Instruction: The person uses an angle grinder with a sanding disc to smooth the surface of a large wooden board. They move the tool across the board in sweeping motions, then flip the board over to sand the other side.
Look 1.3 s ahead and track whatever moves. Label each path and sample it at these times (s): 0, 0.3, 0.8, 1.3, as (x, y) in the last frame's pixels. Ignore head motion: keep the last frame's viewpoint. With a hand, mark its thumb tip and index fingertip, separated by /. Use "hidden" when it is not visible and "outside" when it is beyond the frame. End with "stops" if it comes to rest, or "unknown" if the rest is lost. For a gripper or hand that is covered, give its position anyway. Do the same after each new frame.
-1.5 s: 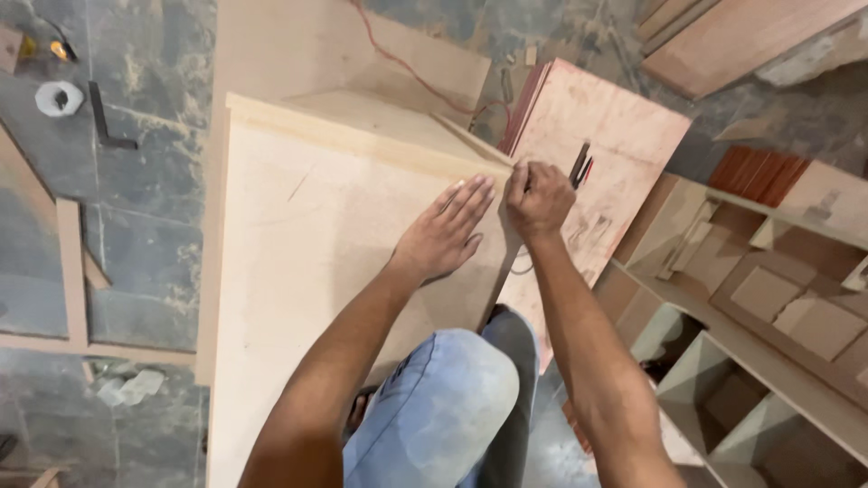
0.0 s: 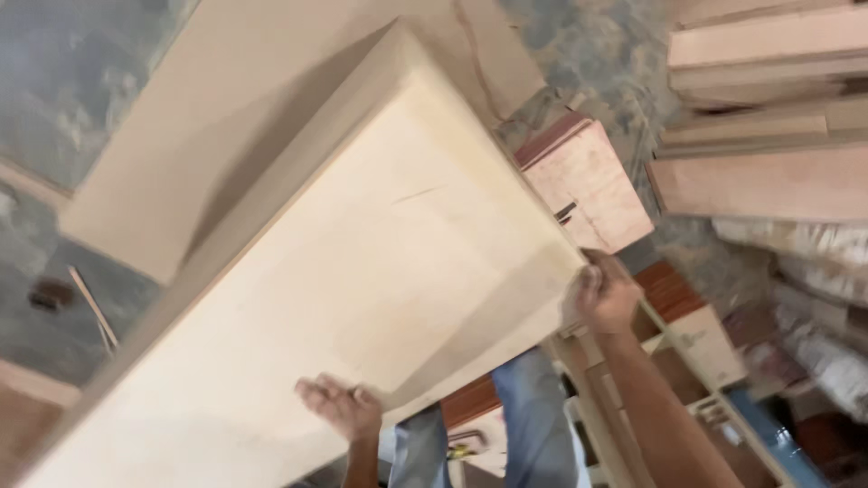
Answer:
large plywood box structure: (264, 339) (205, 376) (244, 339) (247, 354)
left hand: (363, 389)/(324, 378) (360, 382)/(334, 366) (375, 382)/(355, 363) (301, 434)/(279, 423)
right hand: (596, 270)/(599, 252) (488, 293)/(516, 256) (403, 375)/(400, 348) (408, 369)/(415, 339)

